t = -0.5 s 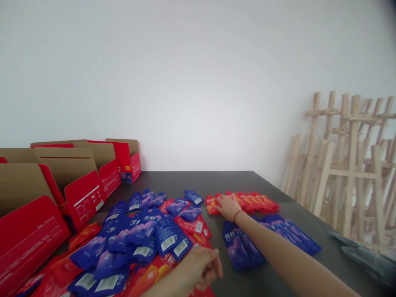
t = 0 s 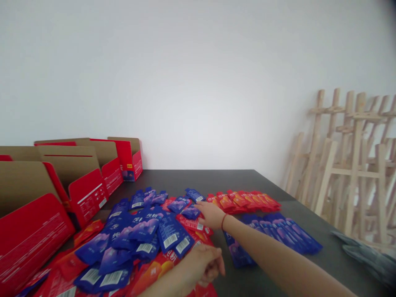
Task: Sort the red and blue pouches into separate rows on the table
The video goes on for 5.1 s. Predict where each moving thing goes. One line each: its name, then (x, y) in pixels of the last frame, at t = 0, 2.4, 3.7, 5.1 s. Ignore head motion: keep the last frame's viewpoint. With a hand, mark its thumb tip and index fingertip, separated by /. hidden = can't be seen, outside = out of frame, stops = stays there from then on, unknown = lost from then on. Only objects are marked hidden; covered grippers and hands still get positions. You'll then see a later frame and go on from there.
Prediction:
red pouch: (194, 224) (194, 224) hidden (222, 234)
left hand: (223, 247)/(222, 273) (241, 210)/(234, 200) unknown
right hand: (199, 218)/(194, 209) (246, 193)/(247, 190) (234, 207)/(233, 195) (219, 233)/(215, 232)

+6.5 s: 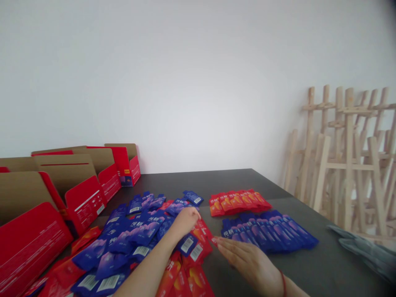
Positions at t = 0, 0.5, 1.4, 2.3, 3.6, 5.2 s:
red pouch: (217, 243) (208, 202) (209, 206) stops
blue pouch: (187, 244) (187, 244) (186, 246) (212, 248) (239, 241) (239, 241)
left hand: (198, 219)/(202, 221) (193, 216)/(197, 220) (197, 221)/(201, 225) (205, 217)/(206, 227) (216, 235)/(214, 231) (212, 226)/(211, 224)
right hand: (232, 259)/(214, 246) (200, 213)/(198, 209) (201, 248)/(196, 234) (219, 246)/(217, 258) (253, 227)/(243, 221) unknown

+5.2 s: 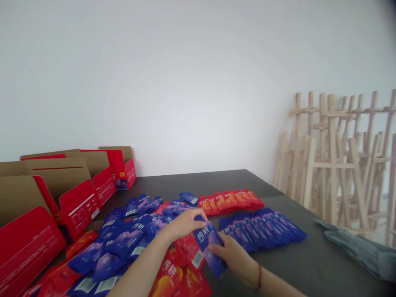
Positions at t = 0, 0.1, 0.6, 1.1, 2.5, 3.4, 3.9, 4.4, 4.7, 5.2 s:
blue pouch: (211, 248) (206, 254) (203, 248) (209, 226) (233, 237) (236, 231) (237, 228) (237, 237) (231, 232) (231, 232)
blue pouch: hidden hidden hidden hidden (197, 220) (192, 223) (192, 223) (192, 223) (198, 222) (209, 233)
left hand: (207, 225)/(207, 223) (206, 226)/(203, 229) (210, 220)/(202, 225) (208, 208)/(207, 213) (206, 234)/(207, 225) (248, 264)/(241, 230) (247, 263)/(238, 232) (217, 236)/(218, 226) (198, 230)/(197, 223) (200, 231)/(202, 234)

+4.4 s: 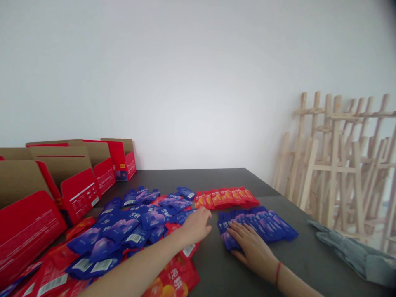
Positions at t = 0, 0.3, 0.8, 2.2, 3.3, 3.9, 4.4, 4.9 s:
blue pouch: (186, 217) (193, 216) (201, 226) (196, 225) (212, 230) (205, 241) stops
red pouch: hidden hidden hidden hidden (191, 217) (189, 218) (188, 219) (203, 230)
red pouch: (187, 246) (187, 246) (187, 246) (187, 246) (187, 246) (187, 246) (180, 239) (187, 232)
left hand: (210, 230)/(211, 221) (193, 224)/(192, 217) (193, 224)/(196, 227) (197, 212)/(194, 215) (184, 223)/(188, 226) (184, 224)/(189, 227) (181, 224)/(188, 225) (193, 221)/(187, 224)
right hand: (236, 252)/(226, 231) (232, 252)/(224, 231) (223, 239)/(219, 218) (210, 242)/(193, 221) (213, 250)/(206, 234) (196, 264)/(187, 234) (195, 252)/(186, 234) (210, 228)/(204, 229)

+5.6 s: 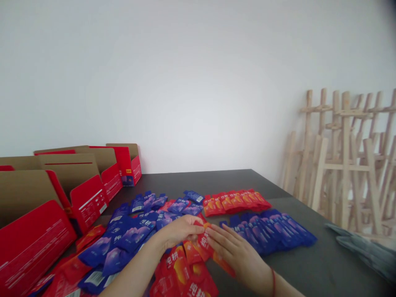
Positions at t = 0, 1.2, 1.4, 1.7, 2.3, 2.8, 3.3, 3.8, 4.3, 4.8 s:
red pouch: (220, 247) (209, 206) (207, 204) (207, 204) (207, 204) (207, 204) (207, 204) hidden hidden hidden
red pouch: hidden outside outside outside (212, 230) (214, 233) (215, 215) (212, 206) stops
left hand: (207, 230)/(201, 232) (197, 218)/(199, 221) (196, 217)/(198, 220) (198, 219)/(201, 222) (211, 232)/(210, 234) (206, 243)/(208, 242) (199, 222)/(192, 230) (196, 217)/(199, 226) (197, 221)/(198, 227) (198, 220)/(200, 227)
right hand: (224, 260)/(205, 243) (209, 212)/(208, 200) (205, 250)/(196, 232) outside (215, 222)/(211, 214) (222, 223)/(220, 223) (225, 207)/(221, 207) (223, 208)/(214, 206) (221, 212)/(215, 204) outside

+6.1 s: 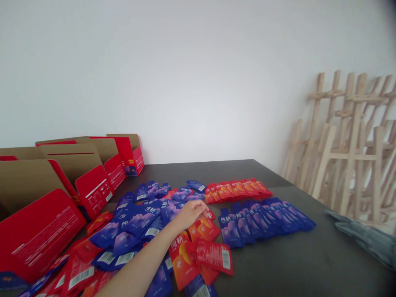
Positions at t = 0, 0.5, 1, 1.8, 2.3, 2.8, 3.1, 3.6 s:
red pouch: hidden (197, 222) (207, 219) (211, 226) (223, 218) (235, 226) (224, 192) (219, 193)
left hand: (206, 206)/(208, 213) (204, 201)/(210, 211) (208, 221)/(217, 206) (204, 226)/(205, 219) (210, 221)/(214, 225) (213, 221)/(215, 223) (205, 210)/(207, 211) (211, 221)/(212, 223)

